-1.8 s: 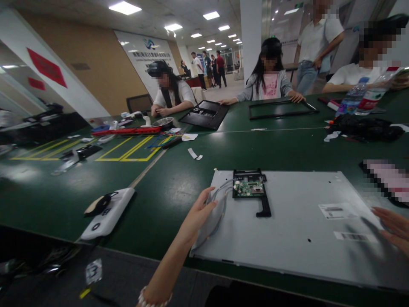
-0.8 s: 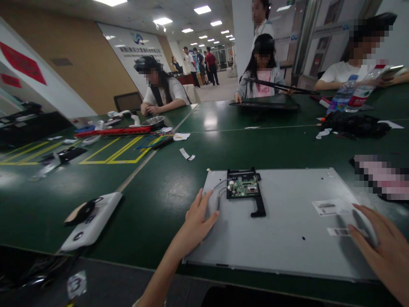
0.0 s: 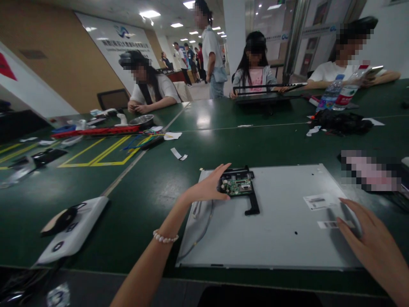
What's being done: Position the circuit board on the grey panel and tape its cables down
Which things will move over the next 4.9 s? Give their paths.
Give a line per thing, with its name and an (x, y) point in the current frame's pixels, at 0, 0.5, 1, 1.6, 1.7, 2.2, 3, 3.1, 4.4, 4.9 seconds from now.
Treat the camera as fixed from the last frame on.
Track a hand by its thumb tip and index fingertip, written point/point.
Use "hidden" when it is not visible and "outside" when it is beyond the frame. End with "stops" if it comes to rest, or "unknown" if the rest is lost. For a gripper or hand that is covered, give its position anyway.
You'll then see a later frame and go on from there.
circuit board in black bracket with cables: (238, 185) (252, 189) (267, 197) (269, 202) (269, 202) (268, 203) (259, 198) stops
left hand: (229, 199)/(231, 165) (245, 205)/(246, 166) (261, 214)/(257, 174) (255, 227)/(257, 178) stops
right hand: (339, 222)/(340, 202) (338, 220)/(338, 201) (338, 220)/(339, 201) (325, 219)/(321, 195) (311, 218)/(305, 189) (283, 219)/(269, 179) (272, 211)/(263, 174) (273, 211)/(264, 173) (274, 208)/(266, 175) (273, 210)/(266, 180)

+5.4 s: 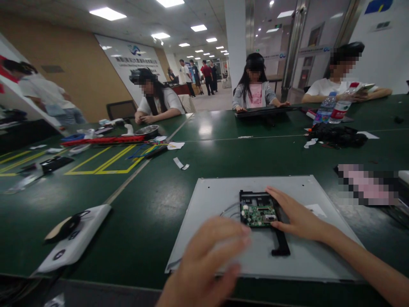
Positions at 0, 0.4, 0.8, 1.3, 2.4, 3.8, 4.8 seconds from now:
circuit board in black bracket with cables: (259, 211) (260, 210) (259, 206) (260, 203) (262, 206) stops
short white tape piece: (185, 166) (185, 166) (189, 163) (224, 169) hidden (249, 188) (249, 188)
long white tape strip: (178, 162) (178, 162) (178, 162) (178, 162) (178, 162) (182, 162) (225, 214)
left hand: (219, 237)/(230, 223) (181, 172)/(189, 166) (183, 167)/(186, 170) (220, 171)/(220, 173) (246, 191)/(247, 193) (183, 170)/(185, 167) (226, 236)/(237, 231)
right hand: (274, 222)/(267, 191) (276, 222)/(267, 190) (275, 222)/(265, 192) (275, 221)/(267, 187) (275, 221)/(267, 187) (276, 215)/(268, 188) (279, 215)/(271, 188)

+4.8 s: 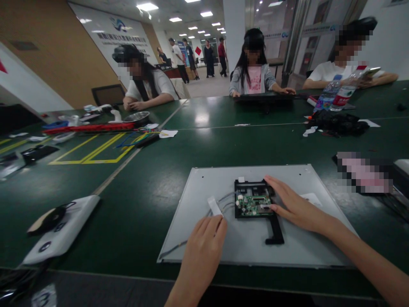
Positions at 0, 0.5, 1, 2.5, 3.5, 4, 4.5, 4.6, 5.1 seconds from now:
grey metal panel: (254, 213) (254, 213) (254, 213) (258, 214) (253, 211) (253, 211) (242, 203) (240, 203) (226, 201)
left hand: (217, 228)/(228, 223) (217, 219)/(220, 211) (217, 217)/(220, 209) (177, 225)/(170, 212) (167, 228)/(156, 216) (168, 225)/(154, 213) unknown
right hand: (273, 206)/(265, 179) (274, 205)/(266, 179) (277, 200)/(270, 175) (360, 213)/(348, 196) (354, 221)/(341, 202) (349, 222)/(343, 197) (335, 222)/(322, 188) (334, 223)/(317, 187) (301, 239)/(288, 197)

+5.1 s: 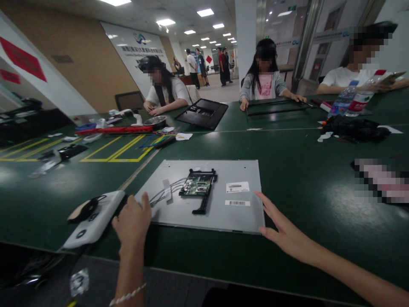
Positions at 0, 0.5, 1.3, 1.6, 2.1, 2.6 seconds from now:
circuit board in black bracket with cables: (197, 185) (197, 185) (194, 182) (190, 172) (188, 171) (185, 171)
long white tape strip: (167, 190) (167, 190) (167, 190) (167, 190) (167, 190) (164, 173)
left hand: (147, 195)/(134, 199) (148, 193)/(138, 193) (203, 196)/(197, 183) (199, 183)/(194, 172) (197, 180)/(190, 169) (157, 180)/(159, 179)
right hand: (260, 229)/(258, 193) (250, 245)/(240, 203) (245, 235)/(234, 215) (244, 235)/(234, 214) unknown

